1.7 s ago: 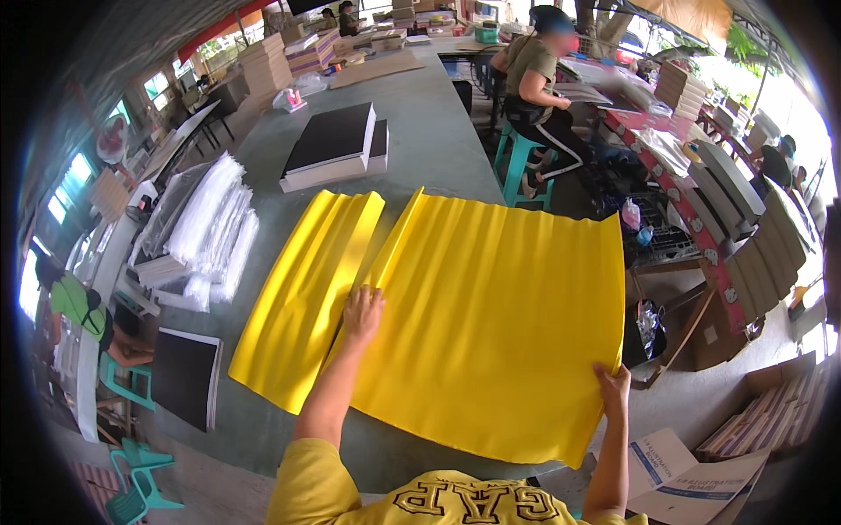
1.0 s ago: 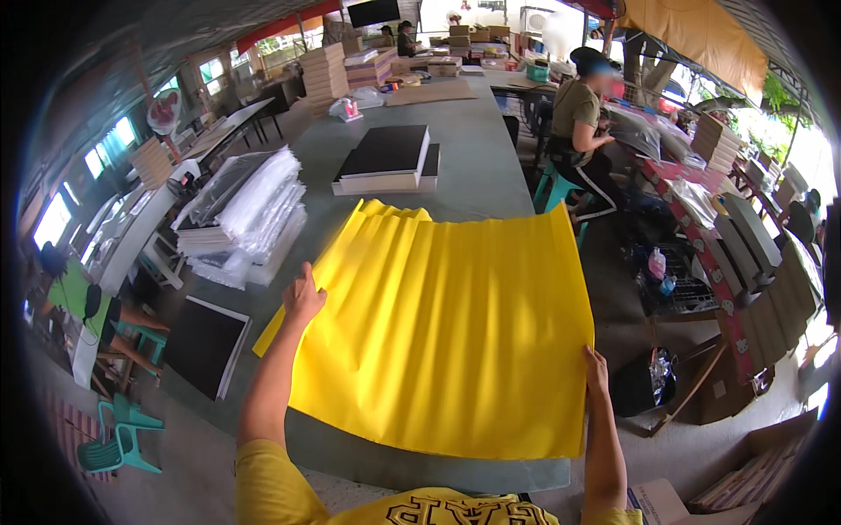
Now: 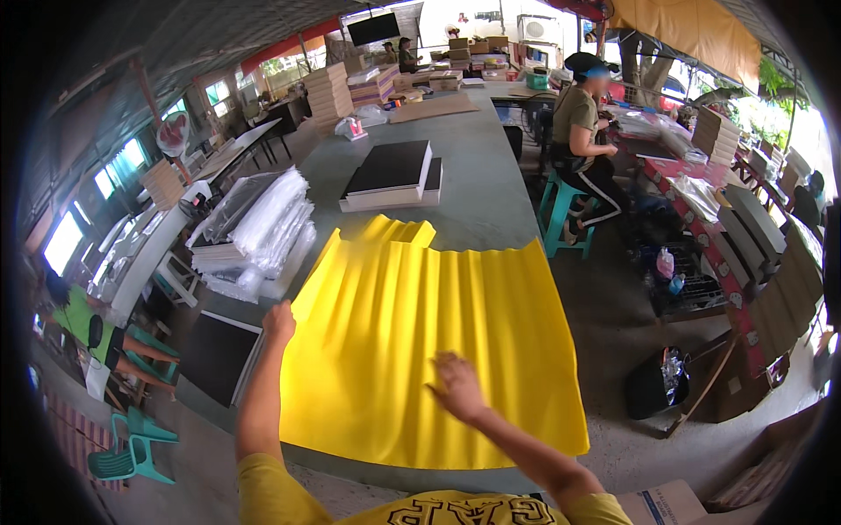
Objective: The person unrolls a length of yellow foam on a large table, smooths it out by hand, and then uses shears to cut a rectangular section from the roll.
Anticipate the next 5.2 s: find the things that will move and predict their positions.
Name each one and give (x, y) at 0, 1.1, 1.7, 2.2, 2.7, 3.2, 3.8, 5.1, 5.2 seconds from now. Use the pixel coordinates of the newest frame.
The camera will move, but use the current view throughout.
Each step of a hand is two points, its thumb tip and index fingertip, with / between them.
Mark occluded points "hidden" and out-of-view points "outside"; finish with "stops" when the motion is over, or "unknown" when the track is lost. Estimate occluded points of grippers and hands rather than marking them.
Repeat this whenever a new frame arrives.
wide yellow foam sheet: (427, 352) (516, 346) (508, 348) (488, 347) (480, 343) (479, 344) (474, 351) (470, 341) (481, 340)
left hand: (285, 314)/(284, 305) (511, 330)/(499, 306) (455, 294)/(427, 276) (481, 329)/(470, 304) (431, 246)/(418, 215) (472, 309)/(467, 287) (523, 295)/(515, 274) (520, 314)/(515, 288) (528, 313)/(522, 289)
right hand: (433, 386)/(441, 358) (583, 367)/(579, 359) (569, 377)/(574, 370) (537, 372)/(548, 364) (542, 303)/(542, 308) (541, 282)/(536, 287) (531, 297)/(538, 285) (531, 340)/(548, 326) (536, 379)/(556, 363)

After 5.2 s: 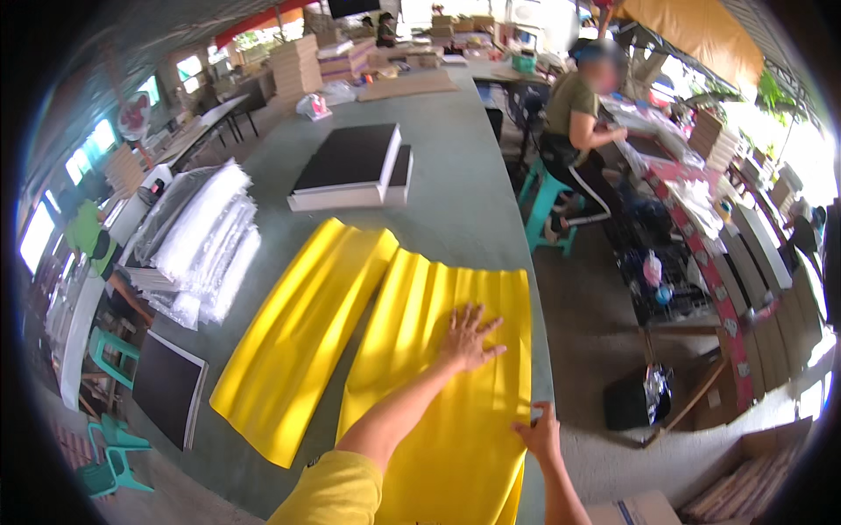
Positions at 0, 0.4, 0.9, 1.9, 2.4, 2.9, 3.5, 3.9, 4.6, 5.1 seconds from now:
wide yellow foam sheet: (444, 381) (437, 396) (434, 388) (439, 381) (433, 381) (458, 379) (457, 380) (456, 375) (454, 374) (452, 390)
left hand: (500, 350)/(494, 318) (491, 347)/(485, 313) (492, 347)/(485, 315) (426, 290)/(403, 261) (403, 293)/(391, 261) (398, 329)/(375, 299) (444, 338)/(428, 306) (421, 299)/(396, 271) (419, 322)/(396, 292) (406, 468)/(381, 434)
right hand: (509, 427)/(532, 408) (494, 516)/(518, 507) (509, 437)/(524, 418) (469, 390)/(494, 365) (468, 390)/(492, 366) (499, 378)/(516, 354) (509, 369)/(538, 345) (504, 374)/(515, 346) (414, 356)/(428, 324) (412, 351)/(425, 320)

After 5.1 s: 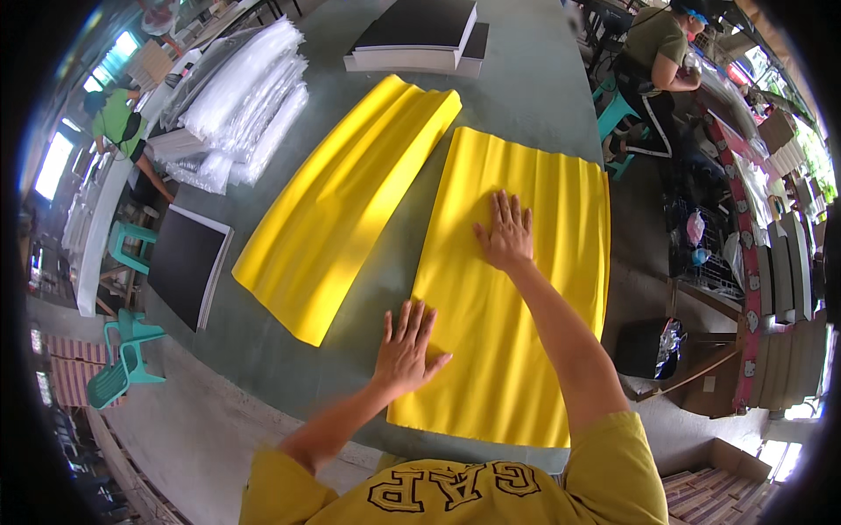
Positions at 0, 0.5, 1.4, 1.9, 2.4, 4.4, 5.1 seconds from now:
wide yellow foam sheet: (513, 278) (512, 284) (535, 305) (524, 286) (523, 288) (539, 280) (642, 78)
left hand: (444, 357)/(427, 312) (424, 404)/(406, 363) (419, 414)/(405, 374) (462, 322)/(466, 293) (555, 365)/(563, 337) (476, 213)/(466, 198) (404, 57)/(414, 46)
right hand: (477, 226)/(496, 196) (388, 309)/(403, 261) (601, 285)/(623, 281) (597, 320)/(590, 315) (566, 344)/(562, 339) (594, 333)/(597, 331) (747, 226)/(754, 216)

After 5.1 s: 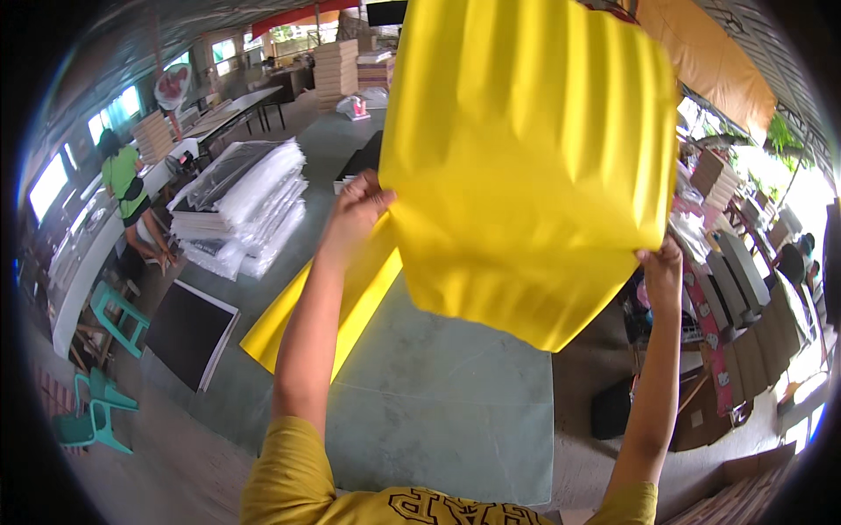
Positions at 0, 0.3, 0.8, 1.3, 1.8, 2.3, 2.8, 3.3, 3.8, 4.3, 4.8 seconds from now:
wide yellow foam sheet: (526, 190) (488, 367) (462, 418) (462, 417) (461, 380) (454, 353) (453, 352) (453, 353) (469, 365) (472, 366) (474, 356)
left hand: (392, 197)/(397, 189) (395, 348)/(394, 338) (378, 432)/(385, 419) (365, 410)/(379, 412) (396, 329)/(388, 307) (517, 355)/(515, 348) (525, 362)/(524, 339) (524, 367)/(524, 348) (490, 326)/(484, 301) unknown
right hand: (631, 254)/(635, 245) (577, 370)/(578, 364) (528, 462)/(521, 439) (545, 412)/(545, 401) (541, 342)/(543, 341) (532, 343)/(523, 339) (529, 344)/(522, 340) (530, 341)/(522, 344) (532, 327)/(531, 329) (542, 328)/(540, 332) (544, 328)/(550, 327)

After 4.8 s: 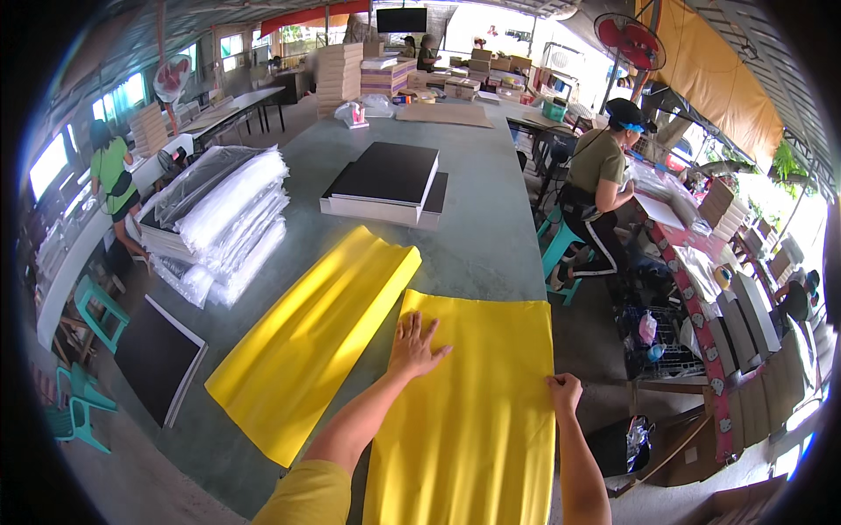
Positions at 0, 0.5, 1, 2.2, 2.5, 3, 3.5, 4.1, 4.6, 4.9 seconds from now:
wide yellow foam sheet: (467, 409) (478, 417) (465, 424) (467, 411) (463, 415) (463, 420) (455, 426) (466, 436) (461, 435) (459, 438)
left hand: (446, 348)/(431, 318) (453, 352)/(438, 323) (395, 384)/(390, 353) (389, 282)/(381, 282) (396, 325)/(376, 324) (379, 416)/(359, 414) outside (365, 474)/(364, 462) outside/(476, 518) outside/(523, 524)
right hand: (548, 381)/(554, 379) (402, 435)/(415, 415) (378, 438)/(385, 408) (383, 442)/(393, 412) (389, 441)/(396, 411) (406, 428)/(408, 405) (403, 419)/(410, 396) (519, 448)/(527, 429) (523, 524)/(536, 516) outside/(530, 515)

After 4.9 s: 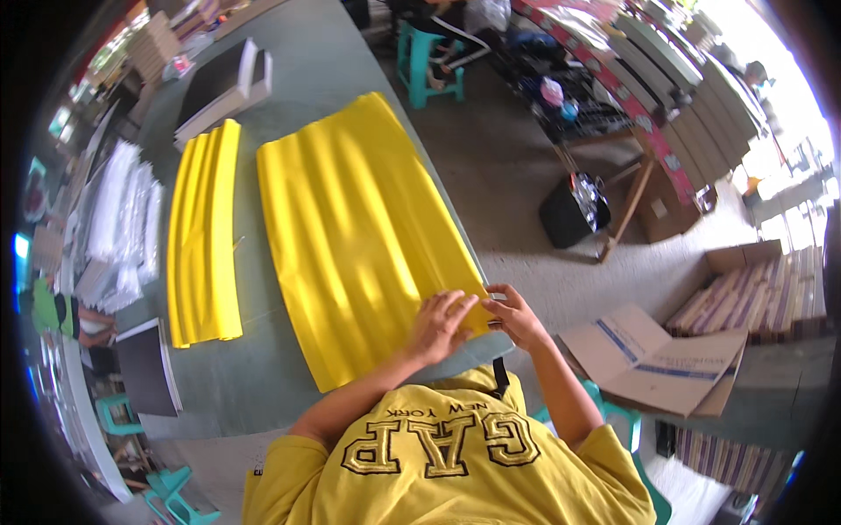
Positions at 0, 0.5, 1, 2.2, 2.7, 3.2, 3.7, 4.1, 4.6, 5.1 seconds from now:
left hand: (472, 333)/(474, 302) (462, 344)/(470, 329) (466, 344)/(471, 328) (330, 275)/(300, 249) unknown
right hand: (485, 305)/(486, 292) (485, 326)/(478, 317) (484, 316)/(479, 317) (500, 309)/(502, 310) (474, 279)/(478, 269) (323, 340)/(314, 306) unknown

